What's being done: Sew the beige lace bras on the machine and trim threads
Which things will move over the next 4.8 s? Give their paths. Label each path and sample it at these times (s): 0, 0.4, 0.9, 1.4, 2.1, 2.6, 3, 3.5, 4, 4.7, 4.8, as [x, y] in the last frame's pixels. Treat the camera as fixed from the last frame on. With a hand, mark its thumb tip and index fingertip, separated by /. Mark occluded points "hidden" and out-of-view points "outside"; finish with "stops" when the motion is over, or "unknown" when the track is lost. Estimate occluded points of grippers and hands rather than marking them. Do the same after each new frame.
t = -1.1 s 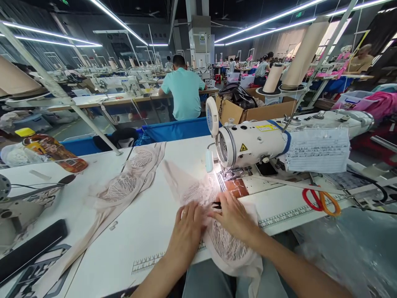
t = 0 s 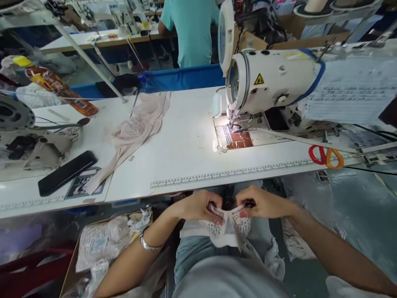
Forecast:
beige lace bra: [226, 227] [229, 228] [230, 230] [230, 225] [243, 206] [234, 201] [229, 215] [227, 202] [225, 204] [232, 205] [232, 205]
black thread snips: [248, 203] [260, 191] [266, 190] [260, 213] [267, 215] [275, 213] [281, 211] [275, 202] [276, 198] [261, 205] [261, 205]
left hand: [227, 229]/[213, 217] [216, 202]/[202, 205] [215, 199]/[201, 203] [225, 187]/[216, 186] [244, 221]/[246, 207] [231, 211]/[230, 212] [208, 200]/[207, 200] [204, 199]/[204, 199] [202, 199]/[202, 200] [236, 207]/[230, 214] [235, 206]/[230, 214]
right hand: [237, 217]/[248, 215] [248, 198]/[258, 203] [256, 199]/[264, 203] [245, 225]/[254, 229] [248, 212]/[251, 225] [248, 198]/[241, 202] [262, 216]/[264, 226] [256, 195]/[263, 203] [258, 198]/[264, 206] [242, 207]/[247, 205] [242, 208]/[247, 207]

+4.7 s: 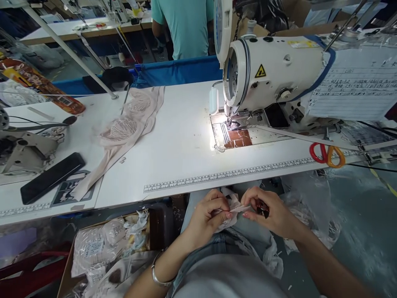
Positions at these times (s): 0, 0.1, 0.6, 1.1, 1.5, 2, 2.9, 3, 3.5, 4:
beige lace bra: [231, 209] [231, 209] [234, 214] [239, 212] [238, 212] [239, 209] [238, 210] [238, 210] [238, 209] [228, 208]
black thread snips: [262, 209] [262, 209] [264, 202] [260, 202] [261, 195] [248, 197] [255, 190] [257, 190] [256, 198] [292, 204]
left hand: [235, 212]/[228, 219] [234, 211]/[228, 219] [236, 208]/[225, 217] [243, 206]/[238, 210] [242, 200]/[240, 204] [240, 199]/[241, 204] [241, 199]/[232, 199] [241, 198]/[229, 196] [237, 200]/[231, 200] [199, 206]/[199, 208]
right hand: [241, 211]/[246, 208] [241, 212]/[246, 210] [246, 201]/[254, 208] [241, 200]/[247, 200] [254, 193]/[253, 204] [247, 193]/[240, 200] [248, 187]/[243, 187] [247, 187]/[242, 185] [238, 195]/[242, 203] [266, 195]/[264, 200]

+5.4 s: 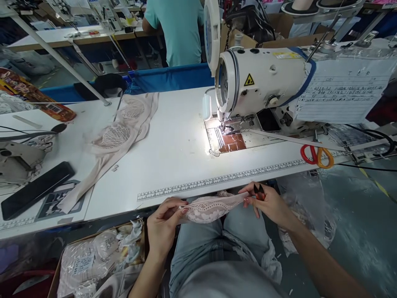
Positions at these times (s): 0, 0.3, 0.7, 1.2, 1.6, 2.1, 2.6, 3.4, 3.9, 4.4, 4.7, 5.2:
beige lace bra: [211, 209] [210, 209] [215, 208] [220, 210] [222, 218] [142, 248] [152, 257] [161, 215] [160, 213] [195, 235] [202, 213] [193, 212]
black thread snips: [259, 191] [261, 189] [273, 194] [256, 214] [240, 232] [227, 200] [202, 211] [195, 187] [204, 202] [229, 197] [245, 193] [242, 193]
left hand: [185, 209]/[184, 206] [184, 208]/[182, 205] [186, 209]/[180, 205] [203, 215]/[195, 212] [217, 222]/[215, 221] [140, 241]/[131, 258] [123, 256]/[121, 266] [132, 199]/[133, 199] [131, 198]/[131, 199] [170, 237]/[166, 247] [197, 210]/[197, 209] [132, 143]/[132, 140]
right hand: [244, 195]/[241, 195] [244, 195]/[245, 198] [255, 198]/[255, 201] [243, 200]/[241, 194] [227, 215]/[222, 220] [213, 200]/[211, 204] [194, 212]/[193, 218] [193, 184]/[193, 184] [212, 185]/[196, 186] unknown

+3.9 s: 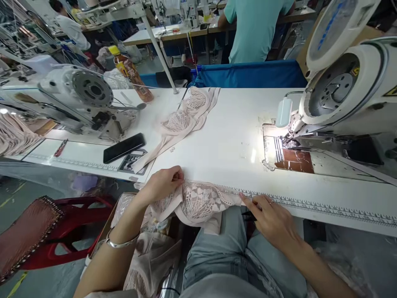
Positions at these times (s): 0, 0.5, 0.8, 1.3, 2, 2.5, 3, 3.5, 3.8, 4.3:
beige lace bra: [200, 204] [228, 243] [231, 220] [228, 217] stops
beige lace bra: [183, 120] [183, 120] [183, 120] [183, 118] [236, 151] [256, 180] [262, 178] [260, 177] [253, 188] [258, 186]
black thread snips: [249, 215] [284, 224] [309, 231] [302, 228] hidden hidden [279, 177] [272, 176] [270, 183] [267, 192]
left hand: [180, 180]/[179, 181] [207, 233]/[201, 240] [228, 215]/[227, 213] [192, 132]/[192, 129] [225, 158]/[211, 163] [249, 182]/[244, 188] [259, 179]/[242, 191] [259, 184]/[248, 198] [249, 156]/[246, 174] [235, 138]/[232, 134]

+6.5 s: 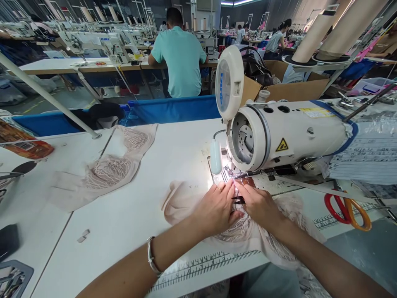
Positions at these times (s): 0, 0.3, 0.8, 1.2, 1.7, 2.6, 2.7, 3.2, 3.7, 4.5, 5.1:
beige lace bra: [250, 228] [250, 228] [252, 228] [254, 230] [244, 220] [244, 214] [245, 213] [240, 206] [240, 204] [241, 202] [238, 196]
black thread snips: [239, 199] [238, 199] [238, 197] [246, 197] [237, 190] [251, 200] [250, 200] [247, 196] [248, 194] [256, 198] [249, 191]
left hand: [243, 213]/[235, 185] [243, 212]/[234, 184] [243, 210]/[233, 182] [234, 211]/[239, 198] [229, 196]/[230, 198] [237, 206]/[233, 202] [239, 208]/[232, 202] [238, 207]/[234, 192] [237, 206]/[231, 190] [239, 207]/[233, 193] [238, 203]/[234, 185]
right hand: [246, 194]/[233, 182] [247, 193]/[232, 181] [248, 193]/[232, 180] [249, 194]/[237, 188] [243, 185]/[236, 188] [261, 199]/[239, 185] [260, 199]/[236, 183] [253, 194]/[234, 182] [251, 191]/[232, 183] [261, 192]/[246, 189] [255, 189]/[236, 182]

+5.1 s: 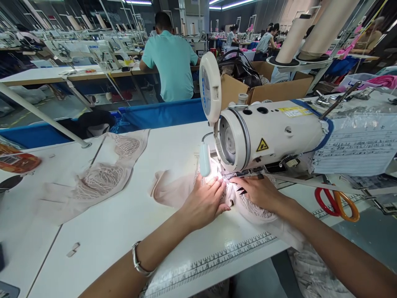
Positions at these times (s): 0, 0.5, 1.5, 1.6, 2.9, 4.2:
beige lace bra: [231, 197] [227, 191] [226, 191] [226, 191] [229, 198] [216, 202]
black thread snips: [242, 190] [242, 191] [239, 185] [239, 185] [240, 191] [247, 198]
left hand: [230, 203]/[227, 186] [225, 198]/[222, 181] [212, 183]/[221, 181] [215, 185]/[222, 183] [218, 194]/[225, 183] [224, 194]/[222, 201]
right hand: [248, 188]/[230, 182] [248, 189]/[227, 183] [241, 187]/[238, 184] [239, 186]/[237, 183] [247, 189]/[227, 182] [247, 188]/[233, 193]

